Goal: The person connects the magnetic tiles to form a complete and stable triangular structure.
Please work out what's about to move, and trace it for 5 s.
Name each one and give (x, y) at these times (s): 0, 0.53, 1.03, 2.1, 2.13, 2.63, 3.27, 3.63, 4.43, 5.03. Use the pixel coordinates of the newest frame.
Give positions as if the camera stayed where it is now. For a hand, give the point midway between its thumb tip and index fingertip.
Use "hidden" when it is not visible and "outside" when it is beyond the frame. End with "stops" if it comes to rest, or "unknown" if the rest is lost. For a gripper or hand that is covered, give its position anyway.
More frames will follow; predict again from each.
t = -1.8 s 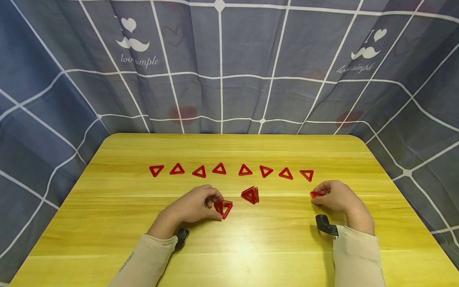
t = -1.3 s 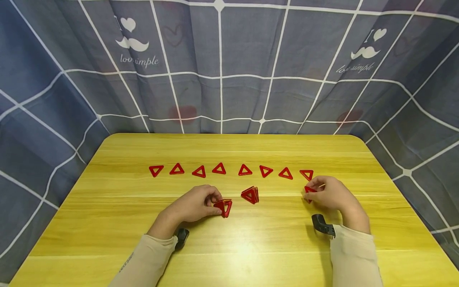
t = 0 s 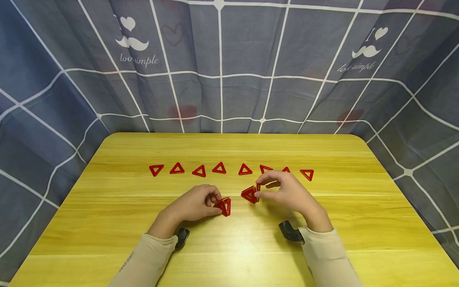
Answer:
red triangular magnetic tile: (258, 191) (239, 202) (232, 204) (230, 205) (230, 205) (229, 204) hidden hidden hidden hidden
left hand: (218, 210) (219, 210) (219, 210) (220, 210) (220, 210) (220, 211) (210, 196) (201, 177) (198, 173) (199, 179)
right hand: (255, 192) (235, 205) (228, 209) (222, 209) (222, 210) (222, 209) (227, 207) stops

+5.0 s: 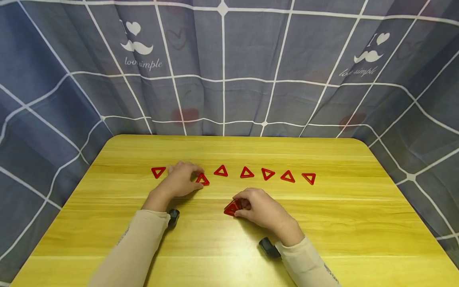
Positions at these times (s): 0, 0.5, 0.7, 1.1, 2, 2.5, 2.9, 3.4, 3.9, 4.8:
red triangular magnetic tile: (202, 180) (213, 208) (214, 211) (216, 212) (216, 213) (216, 214) (215, 220) stops
red triangular magnetic tile: (288, 177) (288, 177) (288, 177) (288, 177) (288, 177) (288, 177) (287, 177) (287, 177) (287, 176) (273, 181)
left hand: (201, 182) (212, 210) (214, 214) (216, 215) (213, 216) (213, 217) (212, 222) stops
right hand: (232, 209) (234, 208) (236, 207) (237, 206) (279, 185) (287, 180) (284, 179) (284, 180) (285, 180) (269, 183)

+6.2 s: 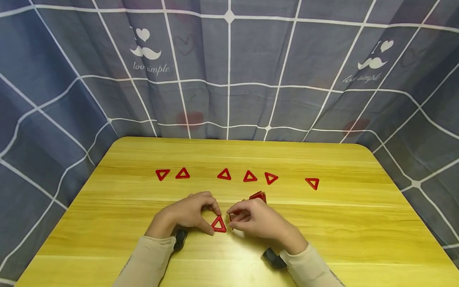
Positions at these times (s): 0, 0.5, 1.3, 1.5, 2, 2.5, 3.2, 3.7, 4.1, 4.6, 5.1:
red triangular magnetic tile: (183, 174) (183, 174) (183, 174) (183, 174) (183, 174) (183, 174) (183, 174) (183, 174) (183, 174) (185, 177) (202, 192)
left hand: (215, 227) (215, 227) (215, 227) (216, 227) (212, 212) (197, 188) (184, 176) (183, 178) (182, 179) (186, 181) (203, 197)

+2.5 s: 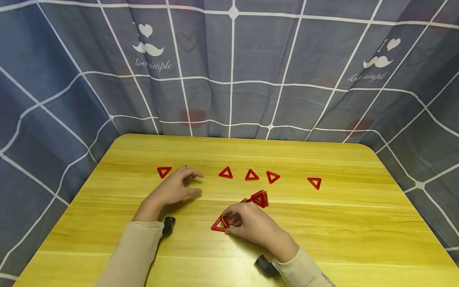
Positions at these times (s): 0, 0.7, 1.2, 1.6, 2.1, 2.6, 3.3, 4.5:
red triangular magnetic tile: (184, 172) (184, 172) (184, 173) (185, 173) (187, 176) (204, 191) (217, 217) (218, 221)
left hand: (199, 186) (186, 174) (185, 176) (184, 177) (188, 179) (204, 196) (216, 222) (217, 225)

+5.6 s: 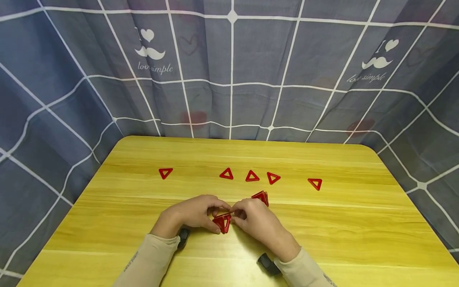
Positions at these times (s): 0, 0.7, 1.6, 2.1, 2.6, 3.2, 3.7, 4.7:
red triangular magnetic tile: (273, 178) hidden (273, 177) (276, 176) (270, 181) (240, 210) (231, 220) (228, 220)
right hand: (229, 218) (256, 186) (271, 178) (274, 179) (268, 185) (239, 211) (228, 226) (220, 226)

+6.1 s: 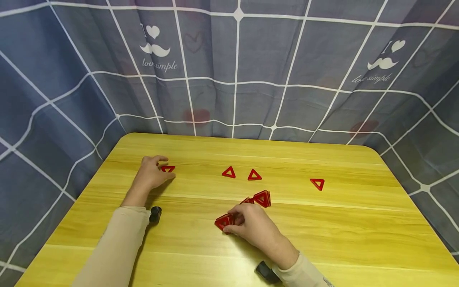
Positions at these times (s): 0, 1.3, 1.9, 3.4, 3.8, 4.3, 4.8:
red triangular magnetic tile: (224, 222) (226, 221) (226, 225) (259, 210) stops
red triangular magnetic tile: (168, 169) (185, 177) (216, 199) (220, 204) stops
left hand: (168, 168) (182, 179) (213, 201) (218, 207) stops
right hand: (224, 226) (225, 224) (227, 228) (259, 209) (270, 201) (300, 184) (315, 181)

